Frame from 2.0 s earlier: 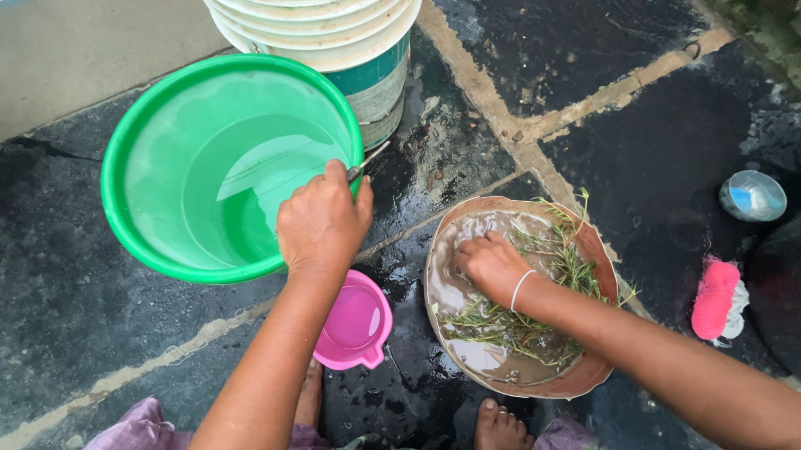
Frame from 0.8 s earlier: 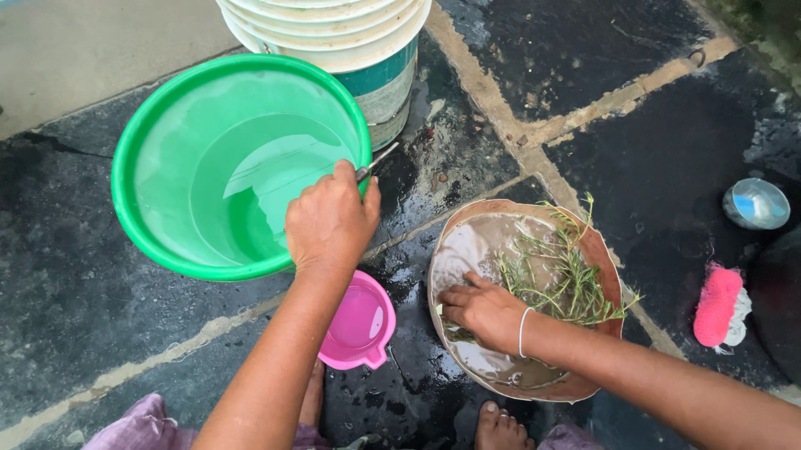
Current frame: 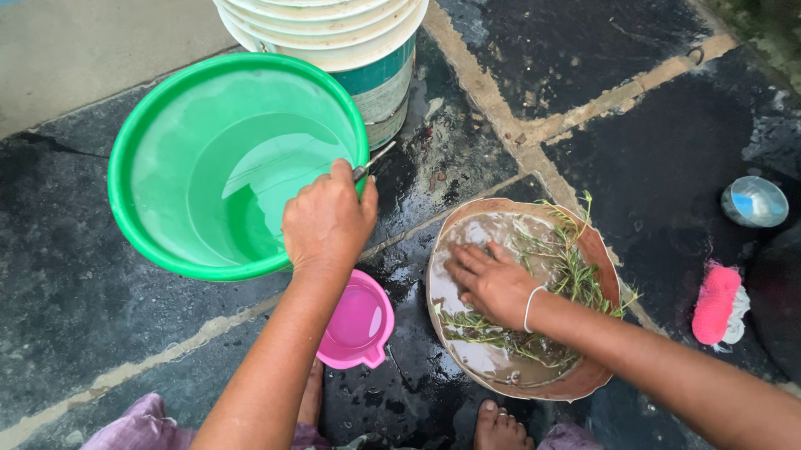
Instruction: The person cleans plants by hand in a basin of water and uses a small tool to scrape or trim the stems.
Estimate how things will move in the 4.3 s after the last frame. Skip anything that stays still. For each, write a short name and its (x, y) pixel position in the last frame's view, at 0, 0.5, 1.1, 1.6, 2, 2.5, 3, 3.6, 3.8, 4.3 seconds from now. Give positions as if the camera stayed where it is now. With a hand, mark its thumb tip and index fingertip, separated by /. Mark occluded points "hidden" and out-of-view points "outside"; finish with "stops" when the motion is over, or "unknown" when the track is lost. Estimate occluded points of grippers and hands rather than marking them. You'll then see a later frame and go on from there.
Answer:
left hand: (369, 183)/(343, 189) (370, 182)/(341, 189) (367, 179)/(339, 186) (370, 181)/(339, 189) (369, 180)/(339, 188) (368, 182)/(339, 188) (371, 181)/(342, 188) (392, 184)/(349, 185) (399, 181)/(349, 184) (384, 181)/(360, 171)
right hand: (465, 302)/(449, 263) (478, 287)/(461, 275) (559, 240)/(546, 231) (555, 240)/(550, 239) (537, 231)/(528, 224) (472, 291)/(450, 260) (563, 250)/(554, 242) (563, 299)/(548, 279) (554, 293)/(547, 283) (468, 316)/(456, 257)

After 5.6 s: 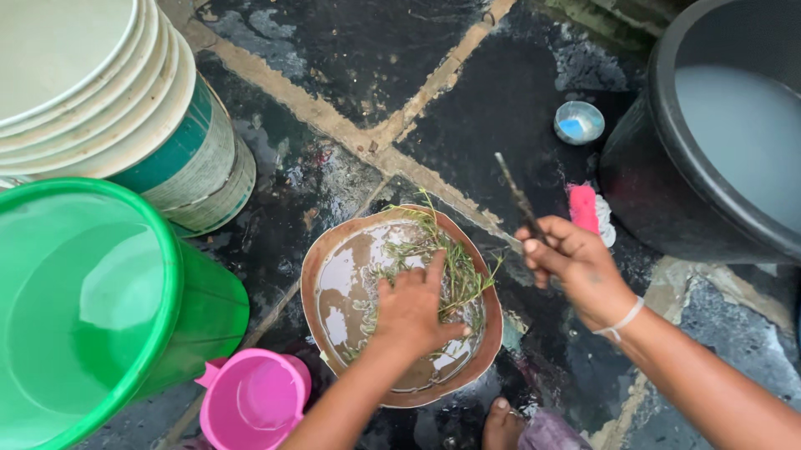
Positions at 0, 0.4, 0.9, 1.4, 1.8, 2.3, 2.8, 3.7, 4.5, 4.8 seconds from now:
small thin metal tool with dark handle: (524, 206) (528, 256) (472, 255) (457, 263) (454, 253) (452, 250) (457, 246) (460, 242) hidden hidden
bunch of green plant stems: (441, 273) (423, 270) (389, 287) (394, 289) (393, 289) (392, 287) stops
left hand: (466, 336)/(435, 248) (443, 290)/(416, 238) (403, 280)/(378, 242) (406, 284)/(381, 247) (405, 284)/(381, 247) (405, 284)/(380, 247) (405, 283)/(380, 246) (406, 283)/(381, 246) (394, 283)/(367, 250) (394, 283)/(365, 251)
right hand: (526, 247)/(519, 242) (541, 276)/(540, 279) (487, 279)/(482, 263) (473, 282)/(472, 267) (462, 270)/(464, 259) (461, 264)/(458, 251) (466, 263)/(467, 249) (475, 256)/(469, 240) (460, 263)/(458, 263) (449, 264)/(449, 270)

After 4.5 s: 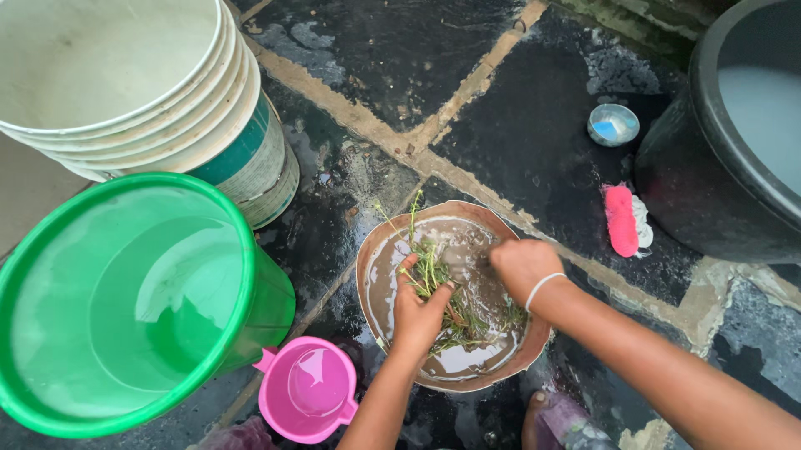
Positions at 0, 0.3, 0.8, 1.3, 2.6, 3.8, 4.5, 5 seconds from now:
small thin metal tool with dark handle: hidden hidden hidden (504, 268) (511, 283) (507, 277) (495, 245) (489, 266)
right hand: (510, 267)/(508, 266) (497, 267)/(497, 274) (496, 268)/(496, 273) (510, 285)/(513, 275) (539, 287)/(525, 279) (532, 279)/(514, 263) (527, 254)/(510, 242) (500, 274)/(492, 266)

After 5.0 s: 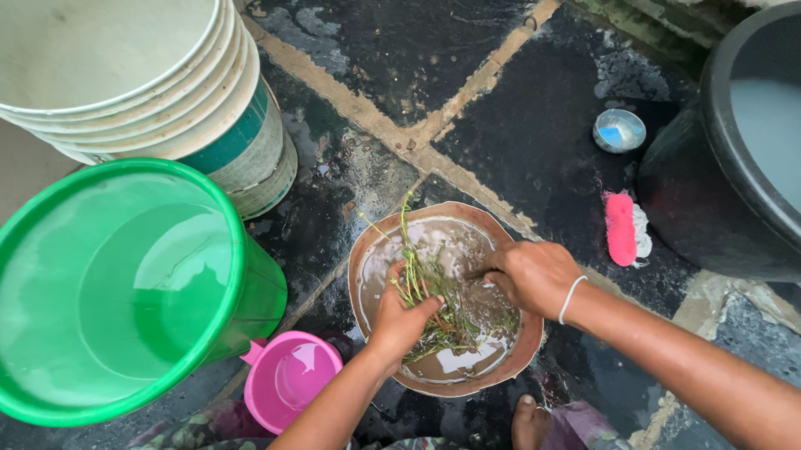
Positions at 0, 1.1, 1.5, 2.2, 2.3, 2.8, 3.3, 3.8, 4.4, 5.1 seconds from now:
small thin metal tool with dark handle: (479, 273) (484, 230) (487, 240) (478, 237) (478, 222) (480, 252) (501, 269) (494, 243) (563, 245) (544, 252)
right hand: (490, 282)/(482, 273) (509, 250)/(504, 244) (498, 256)/(498, 246) (506, 252)/(497, 240) (503, 242)/(497, 230) (504, 250)/(493, 243) (517, 267)/(515, 262) (516, 252)/(511, 241) (550, 254)/(544, 242) (544, 268)/(543, 260)

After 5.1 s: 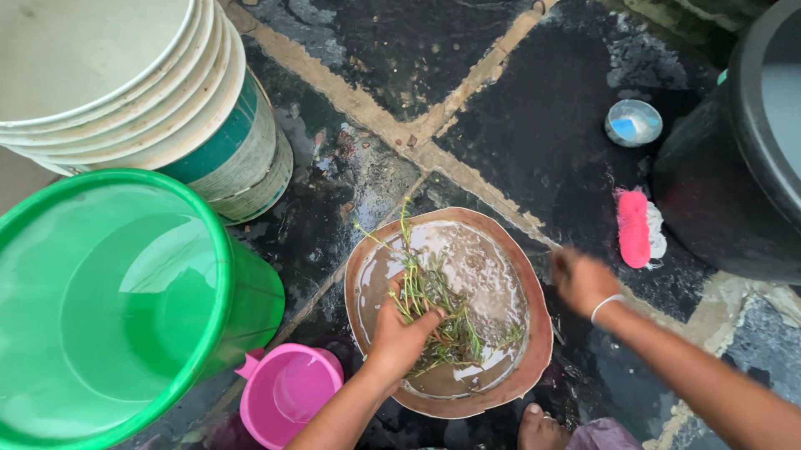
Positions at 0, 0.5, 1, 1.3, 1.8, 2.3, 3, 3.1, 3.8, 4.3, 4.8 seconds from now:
right hand: (555, 269)/(553, 259) (489, 264)/(482, 260) (491, 262)/(477, 254) (497, 254)/(471, 242) (526, 199)/(518, 184) (483, 273)/(468, 268) (496, 275)/(481, 274) (505, 271)/(482, 263) (481, 277)/(475, 271) (499, 291)/(478, 267) (487, 281)/(470, 280)

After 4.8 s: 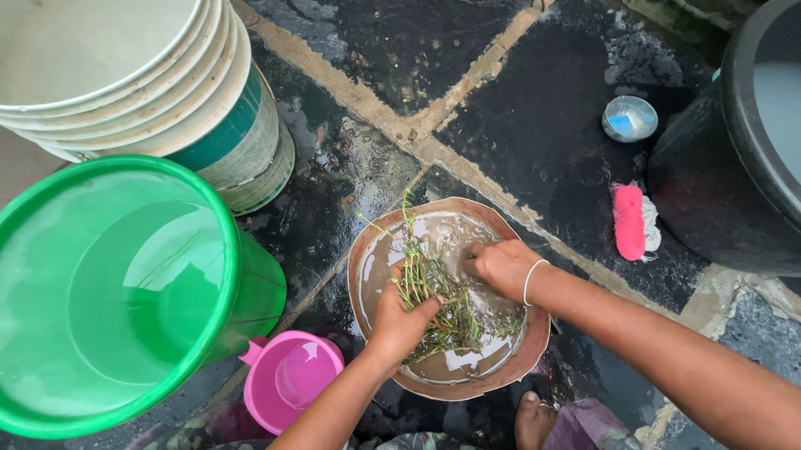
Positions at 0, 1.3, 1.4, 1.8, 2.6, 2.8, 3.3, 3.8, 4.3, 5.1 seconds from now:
right hand: (487, 272)/(470, 271) (484, 260)/(470, 254) (483, 261)/(473, 257) (498, 237)/(496, 227) (502, 258)/(495, 258) (504, 242)/(492, 238) (528, 179)/(523, 176) (497, 229)/(485, 215) (503, 289)/(478, 274) (509, 276)/(480, 266)

